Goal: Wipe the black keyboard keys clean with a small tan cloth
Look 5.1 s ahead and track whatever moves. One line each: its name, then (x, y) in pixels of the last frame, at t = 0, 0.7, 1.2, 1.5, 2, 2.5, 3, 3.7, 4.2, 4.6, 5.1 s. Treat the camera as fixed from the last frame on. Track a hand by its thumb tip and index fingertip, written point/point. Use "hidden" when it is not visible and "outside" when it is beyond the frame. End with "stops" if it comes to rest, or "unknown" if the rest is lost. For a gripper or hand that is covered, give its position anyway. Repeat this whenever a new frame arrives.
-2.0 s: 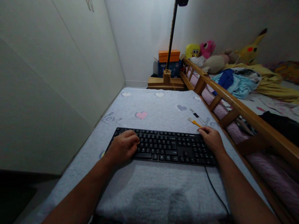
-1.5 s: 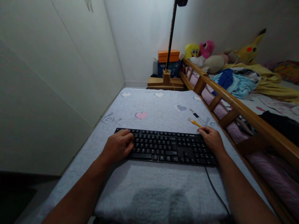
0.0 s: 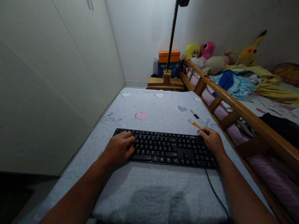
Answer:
left hand: (131, 145)/(131, 148) (133, 145)/(133, 149) (135, 145)/(138, 148) (133, 146)/(134, 150) (131, 146)/(131, 150) (123, 146)/(123, 150) (127, 144)/(131, 144) (130, 149)/(130, 154) (126, 145)/(126, 149) (123, 143)/(123, 146) (125, 142)/(127, 144)

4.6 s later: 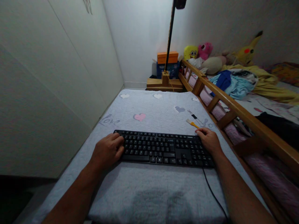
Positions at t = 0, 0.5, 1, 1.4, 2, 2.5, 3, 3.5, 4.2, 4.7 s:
small tan cloth: hidden hidden hidden hidden hidden (129, 147) hidden hidden hidden (104, 151)
left hand: (121, 144)/(121, 147) (123, 144)/(125, 146) (130, 152)/(133, 154) (129, 152)/(130, 156) (120, 147)/(120, 150) (125, 146)/(129, 148) (128, 152)/(131, 155) (121, 151)/(124, 153) (108, 150)/(112, 151) (104, 150)/(105, 151)

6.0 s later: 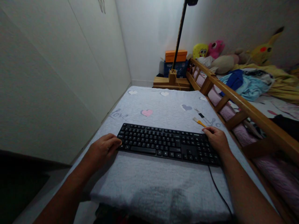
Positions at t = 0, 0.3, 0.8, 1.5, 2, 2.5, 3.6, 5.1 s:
small tan cloth: (120, 145) (113, 144) hidden hidden hidden hidden hidden (142, 139)
left hand: (120, 144)/(120, 146) (112, 144)/(114, 145) (129, 142)/(130, 144) (138, 143)/(138, 147) (130, 140)/(131, 144) (121, 139)/(122, 142) (133, 137)/(134, 140) (142, 138)/(143, 140)

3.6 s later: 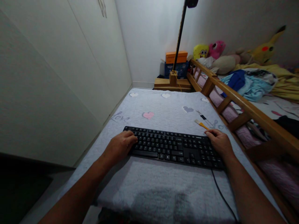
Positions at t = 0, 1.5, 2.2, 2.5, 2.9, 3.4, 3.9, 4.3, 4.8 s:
small tan cloth: hidden (144, 142) (139, 142) (136, 141) (130, 139) (126, 138) (119, 139) (143, 139) (143, 138)
left hand: (136, 141)/(136, 143) (145, 142)/(145, 143) (139, 141)/(138, 144) (135, 141)/(135, 144) (129, 139)/(129, 142) (125, 139)/(125, 142) (118, 138)/(119, 141) (142, 138)/(142, 140) (142, 138)/(142, 141)

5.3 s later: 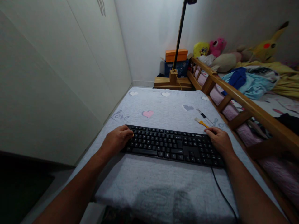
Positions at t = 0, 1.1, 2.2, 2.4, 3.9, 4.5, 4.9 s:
small tan cloth: (133, 135) (122, 134) (142, 140) (145, 142) hidden (157, 156) (164, 163)
left hand: (132, 135)/(132, 137) (121, 134)/(122, 136) (141, 139)/(142, 142) (144, 141)/(145, 144) (157, 147)/(158, 151) (157, 155)/(157, 157) (170, 156)/(164, 154)
right hand: (206, 130)/(205, 132) (206, 131)/(205, 132) (206, 130)/(205, 132) (206, 130)/(205, 132) (209, 131)/(208, 131) (215, 136)/(212, 135) (176, 159)/(171, 151)

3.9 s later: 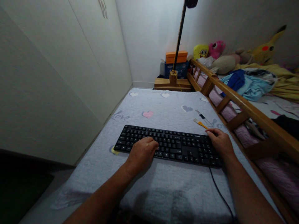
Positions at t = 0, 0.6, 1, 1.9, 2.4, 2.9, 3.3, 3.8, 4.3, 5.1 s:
small tan cloth: hidden (156, 156) (162, 162) (170, 161) (168, 160) (170, 163) (173, 161) (172, 154) (172, 154) (166, 148)
left hand: (156, 147)/(157, 151) (156, 155)/(156, 156) (168, 155)/(163, 154) (171, 158)/(174, 155) (168, 160)/(162, 148) (167, 166)/(159, 146) (168, 163)/(168, 165) (171, 153)/(169, 155) (172, 148)/(169, 146) (165, 147)/(162, 148)
right hand: (207, 132)/(206, 132) (212, 136)/(210, 135) (175, 159)/(169, 151) (174, 157)/(168, 149) (175, 157)/(165, 150) (175, 159)/(162, 156) (179, 155)/(170, 158) (173, 151)/(168, 152) (173, 145)/(174, 147) (164, 147)/(163, 146)

